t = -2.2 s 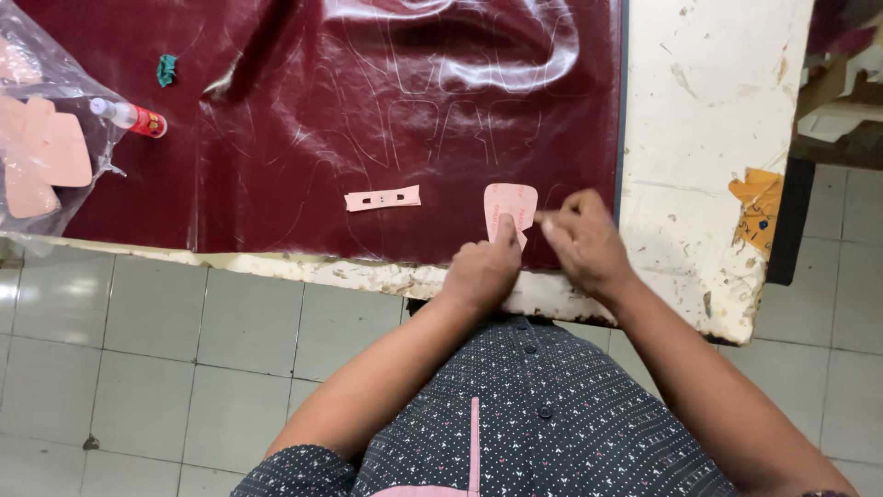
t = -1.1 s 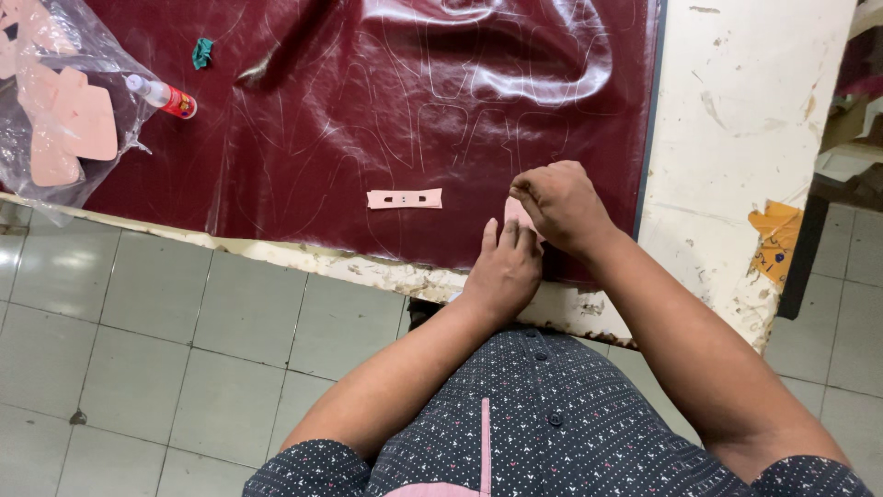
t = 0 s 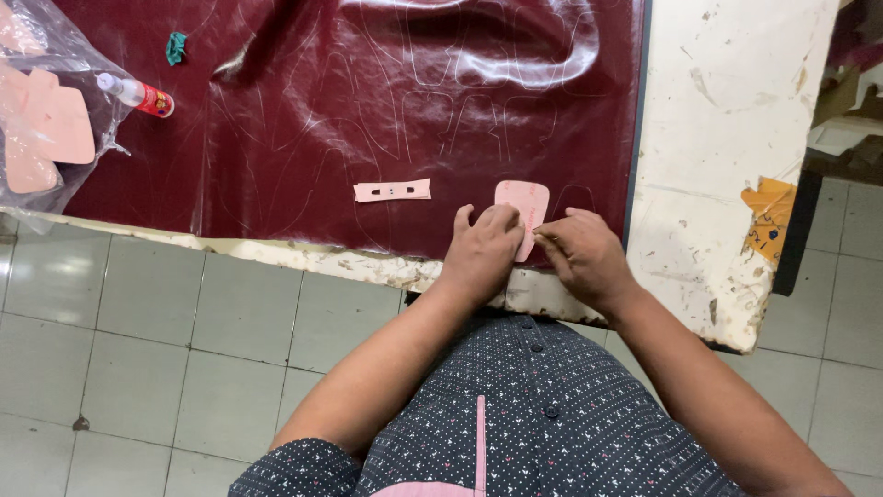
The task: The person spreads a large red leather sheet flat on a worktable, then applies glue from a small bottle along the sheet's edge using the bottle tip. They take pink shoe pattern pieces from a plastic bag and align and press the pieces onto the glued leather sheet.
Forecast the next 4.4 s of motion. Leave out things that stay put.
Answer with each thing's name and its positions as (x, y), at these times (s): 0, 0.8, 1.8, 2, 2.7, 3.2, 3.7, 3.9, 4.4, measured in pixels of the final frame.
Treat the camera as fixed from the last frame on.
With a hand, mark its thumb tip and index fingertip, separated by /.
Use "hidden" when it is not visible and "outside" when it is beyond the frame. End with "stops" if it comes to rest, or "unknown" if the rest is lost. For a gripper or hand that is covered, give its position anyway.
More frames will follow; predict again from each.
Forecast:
rounded pink pattern piece with notch: (520, 215) (521, 216) (522, 209) (522, 216) (504, 227) (494, 234) (494, 234) (488, 233) (465, 254)
thin gold marking pen: (542, 236) (534, 267) (508, 234) (565, 238) (629, 253) (601, 253) (601, 261) (580, 232) (559, 216)
left hand: (509, 245)/(517, 232) (497, 241)/(521, 232) (504, 230)/(516, 229) (518, 253)/(521, 226) (514, 273)/(497, 216) (481, 255)/(473, 231) (481, 271)/(470, 236) (474, 265)/(466, 242) (450, 296)/(446, 263)
right hand: (539, 240)/(541, 234) (529, 269)/(533, 264) (510, 233)/(511, 228) (576, 209)/(564, 220) (609, 248)/(600, 240) (579, 250)/(573, 245) (580, 257)/(572, 258) (563, 234)/(555, 226) (545, 209)/(539, 204)

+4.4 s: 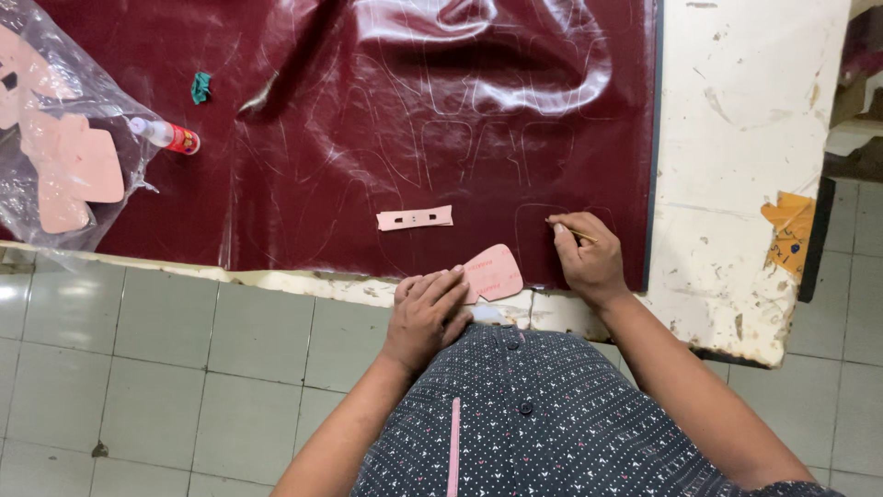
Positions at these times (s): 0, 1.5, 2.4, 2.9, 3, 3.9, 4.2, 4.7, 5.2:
rounded pink pattern piece with notch: (487, 276) (304, 209) stops
pink pattern strip with two holes: (414, 218) (509, 229) (496, 240) (479, 168) (479, 165) stops
pink pattern strip with long slot: hidden (413, 222) (388, 210) (451, 249) (447, 257) (503, 238) stops
thin gold marking pen: (575, 232) hidden hidden hidden hidden hidden (533, 288) hidden hidden
left hand: (469, 315)/(464, 282) (421, 275)/(421, 260) (457, 244)/(458, 216) (449, 279)/(455, 247) (444, 270)/(455, 245) (492, 263)/(496, 231) (493, 269)/(500, 237) stops
right hand: (561, 226)/(554, 220) (533, 256)/(538, 263) (503, 279)/(504, 248) (483, 201)/(486, 170) (475, 204)/(484, 175) (500, 277)/(507, 267) (515, 279)/(514, 258) (523, 281)/(514, 259) (512, 288)/(510, 257)

